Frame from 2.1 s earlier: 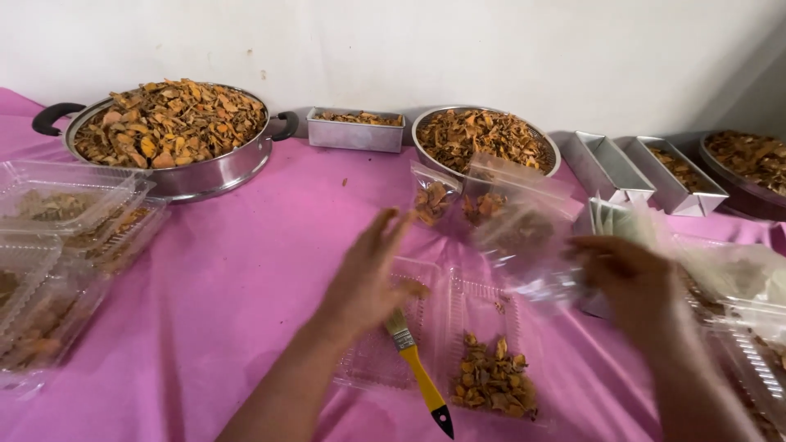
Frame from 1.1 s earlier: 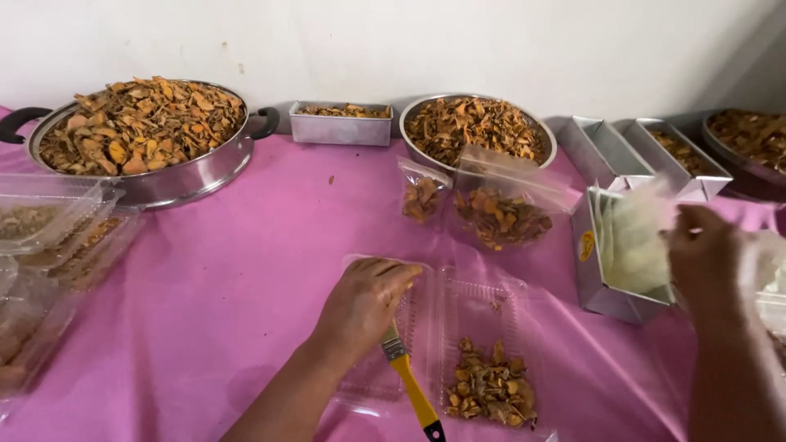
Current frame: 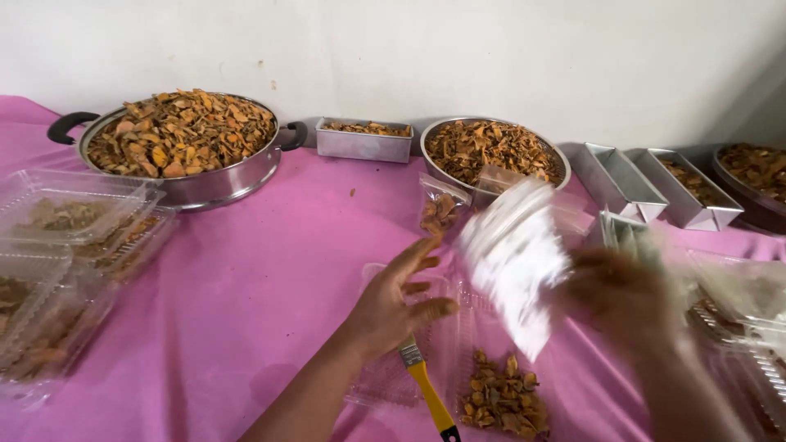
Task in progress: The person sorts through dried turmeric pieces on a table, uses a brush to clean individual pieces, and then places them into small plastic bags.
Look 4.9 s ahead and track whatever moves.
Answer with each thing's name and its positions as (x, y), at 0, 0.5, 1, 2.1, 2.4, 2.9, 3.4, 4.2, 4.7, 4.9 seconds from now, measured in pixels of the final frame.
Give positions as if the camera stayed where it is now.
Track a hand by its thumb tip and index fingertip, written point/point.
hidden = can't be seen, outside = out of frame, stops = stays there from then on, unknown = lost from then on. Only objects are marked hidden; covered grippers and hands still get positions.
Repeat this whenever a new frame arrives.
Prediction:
small clear zip bag: (516, 260) (465, 298) (470, 305) (472, 305) (453, 295) (461, 301) (467, 304) (469, 306) (467, 297) (469, 292)
left hand: (451, 303)/(438, 234) (464, 368)/(445, 227) (472, 372)/(460, 249) (456, 334)/(475, 268) (434, 318)/(455, 252) (441, 325)/(464, 259) (457, 343)/(461, 258) (467, 354)/(464, 266) (482, 353)/(454, 254) (485, 354)/(449, 250)
right hand: (605, 274)/(580, 262) (455, 293)/(444, 276) (488, 300)/(461, 285) (484, 308)/(472, 284) (513, 397)/(478, 355) (502, 378)/(454, 350) (504, 346)/(497, 338) (501, 314)/(497, 294) (501, 309)/(491, 291) (524, 300)/(508, 293)

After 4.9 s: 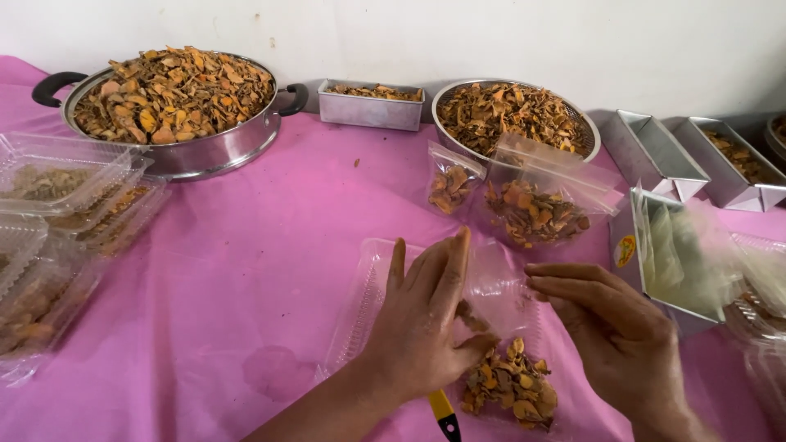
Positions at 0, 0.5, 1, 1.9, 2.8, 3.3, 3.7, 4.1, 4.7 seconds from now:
small clear zip bag: (484, 282) (405, 258) (449, 260) (478, 280) (438, 258) (458, 273) (469, 278) (471, 276) (478, 291)
left hand: (499, 350)/(462, 235) (441, 290)/(380, 179) (469, 305)/(419, 210) (478, 338)/(465, 242) (476, 303)/(414, 195) (485, 323)/(437, 219) (471, 322)/(464, 233) (462, 320)/(462, 234) (480, 330)/(474, 249)
right hand: (549, 296)/(530, 286) (504, 393)/(477, 342) (546, 380)/(470, 342) (531, 300)/(528, 258) (549, 288)/(543, 269) (509, 361)/(455, 337) (485, 368)/(468, 357) (504, 341)/(498, 337) (501, 314)/(493, 286)

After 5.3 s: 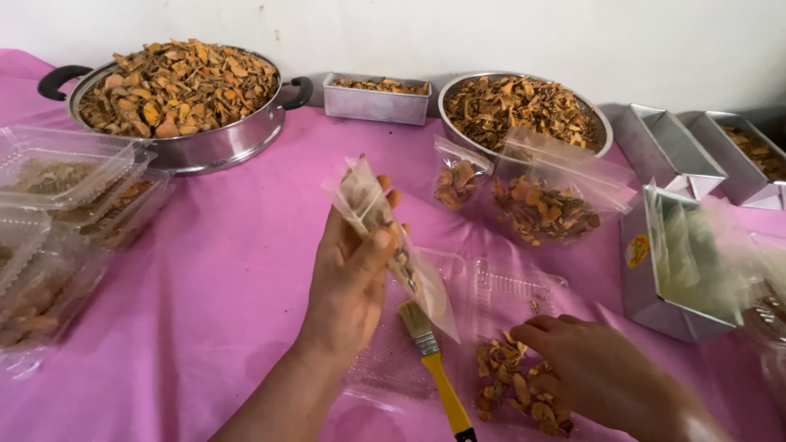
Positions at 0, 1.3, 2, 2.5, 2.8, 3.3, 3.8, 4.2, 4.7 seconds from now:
small clear zip bag: (393, 246) (478, 273) (476, 284) (471, 276) (470, 279) (499, 309) (483, 284) (470, 269) (457, 261)
small heap of dried turmeric pieces: (516, 384) (516, 384) (516, 384) (516, 384) (474, 294) (464, 296) (456, 299) (450, 301) hidden
left hand: (388, 238)/(372, 178) (479, 326)/(464, 227) (469, 321)/(468, 239) (485, 325)/(457, 227) (502, 340)/(447, 222) (505, 370)/(497, 268) (490, 339)/(467, 233) (463, 312)/(450, 220) (446, 299)/(440, 214)
right hand: (535, 379)/(510, 334) (559, 350)/(534, 310) (494, 290)/(485, 256) (499, 292)/(476, 271) (514, 307)/(504, 288) (461, 361)/(453, 342) (519, 332)/(490, 306) (516, 405)/(467, 317) (486, 378)/(454, 324)

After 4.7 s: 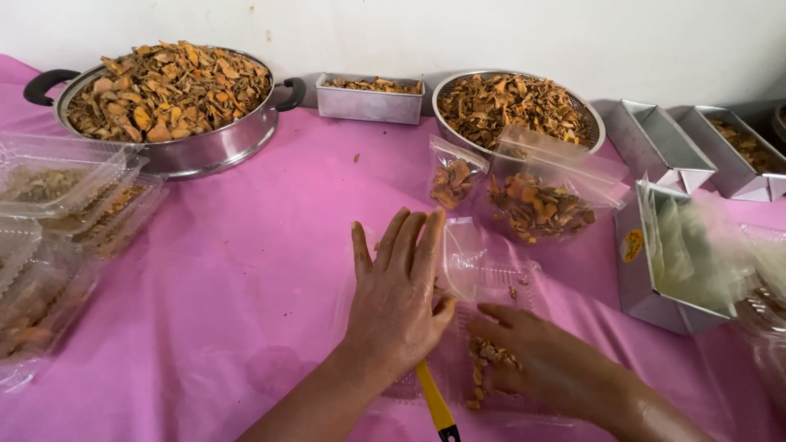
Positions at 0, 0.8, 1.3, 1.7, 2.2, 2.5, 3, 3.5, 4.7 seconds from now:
small clear zip bag: (457, 260) (473, 266) (483, 286) (480, 290) (482, 284) (453, 257) (448, 257) (454, 259) (455, 258)
open clear plastic clamshell container: (459, 338) (459, 338) (459, 338) (459, 338) (459, 338) (459, 338) (448, 327) (440, 314) (415, 317)
small heap of dried turmeric pieces: hidden hidden (467, 308) (470, 303) (472, 296) (447, 269) stops
left hand: (447, 299)/(439, 214) (456, 308)/(451, 222) (477, 329)/(472, 241) (484, 331)/(475, 240) (499, 341)/(466, 231) (482, 303)/(421, 201) (481, 297)/(412, 198) (488, 299)/(419, 201) (488, 294)/(423, 201)
right hand: (489, 376)/(455, 322) (521, 310)/(511, 290) (508, 295)/(512, 259) (520, 298)/(500, 277) (570, 277)/(555, 275) (536, 351)/(515, 314) (485, 355)/(459, 332) (537, 379)/(540, 389) (496, 340)/(459, 335)

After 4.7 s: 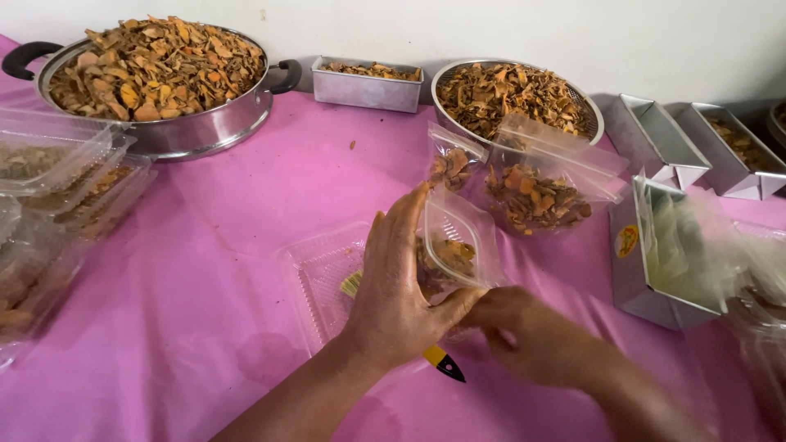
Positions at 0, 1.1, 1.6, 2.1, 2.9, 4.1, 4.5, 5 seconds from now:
small clear zip bag: (454, 248) (456, 250) (464, 257) (469, 259) (478, 261) (451, 246) (445, 245) (467, 260)
open clear plastic clamshell container: (411, 307) (426, 315) (427, 314) (421, 318) stops
small heap of dried turmeric pieces: (447, 262) (447, 263) (454, 268) (459, 272) (462, 274) (441, 262) (440, 258) (454, 267)
left hand: (486, 285)/(424, 188) (483, 288)/(428, 192) (483, 297)/(437, 199) (476, 297)/(445, 205) (475, 302)/(452, 208) (464, 279)/(433, 199) (478, 284)/(423, 192) (489, 297)/(438, 201)
right hand: (490, 331)/(454, 326) (487, 302)/(482, 310) (509, 324)/(508, 290) (484, 318)/(476, 302) (464, 328)/(436, 310) (475, 239)/(465, 217) (505, 244)/(485, 219) (479, 327)/(461, 309)

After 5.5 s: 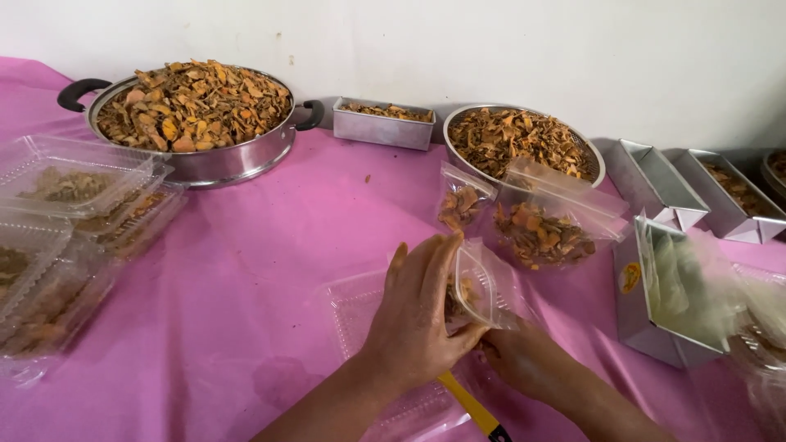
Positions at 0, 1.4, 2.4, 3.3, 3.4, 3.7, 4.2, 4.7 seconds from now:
small clear zip bag: (479, 287) (434, 259) (461, 272) (475, 287) (476, 288) (475, 276) (481, 301) (488, 305)
small heap of dried turmeric pieces: (462, 298) (435, 268) (452, 288) (459, 315) (464, 313) (458, 287) (466, 307) (471, 308)
left hand: (488, 327)/(457, 235) (474, 298)/(406, 205) (494, 322)/(433, 221) (491, 328)/(460, 247) (493, 334)/(462, 247) (483, 309)/(446, 227) (461, 288)/(472, 278) (468, 293)/(478, 281)
right hand: (484, 342)/(480, 350) (500, 362)/(479, 321) (520, 298)/(517, 297) (470, 323)/(452, 321) (475, 320)/(450, 321) (502, 299)/(487, 288) (525, 328)/(483, 311) (529, 346)/(490, 325)

